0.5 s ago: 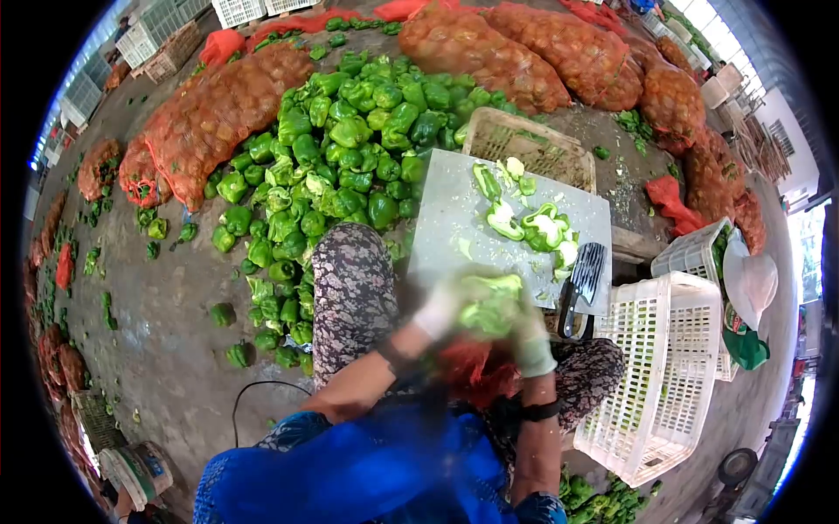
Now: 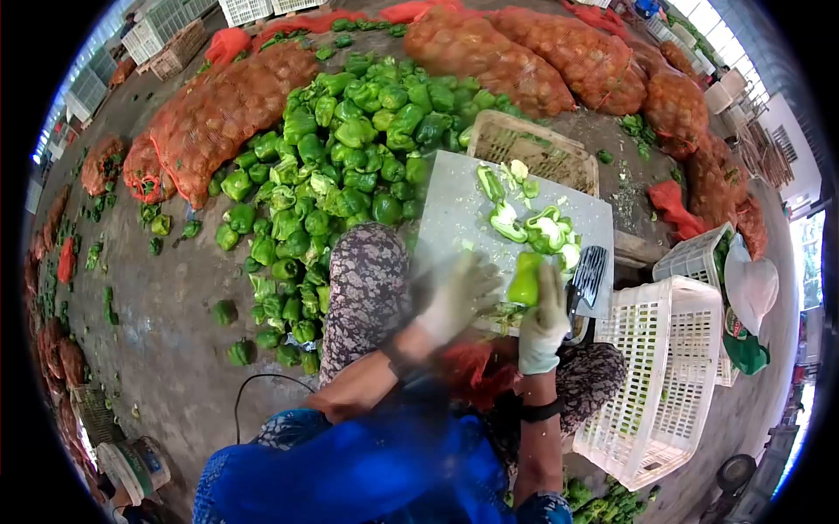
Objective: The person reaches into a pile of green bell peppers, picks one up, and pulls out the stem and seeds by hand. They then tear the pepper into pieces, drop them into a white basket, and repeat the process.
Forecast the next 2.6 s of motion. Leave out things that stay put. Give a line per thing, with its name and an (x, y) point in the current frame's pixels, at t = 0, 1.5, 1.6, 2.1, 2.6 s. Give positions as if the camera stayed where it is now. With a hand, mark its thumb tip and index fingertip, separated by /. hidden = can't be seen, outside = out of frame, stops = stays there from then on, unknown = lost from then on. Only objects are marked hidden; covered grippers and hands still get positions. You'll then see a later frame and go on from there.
green bell pepper pieces: (514, 296) (509, 332) stops
left hand: (479, 265)/(485, 258) (507, 310)/(506, 301) (503, 309)/(501, 302) (501, 323)/(498, 314) (489, 298)/(492, 289)
right hand: (531, 305)/(526, 269) (505, 332)/(501, 316) (502, 336)/(498, 320) (499, 338)/(499, 331) (504, 342)/(509, 328)

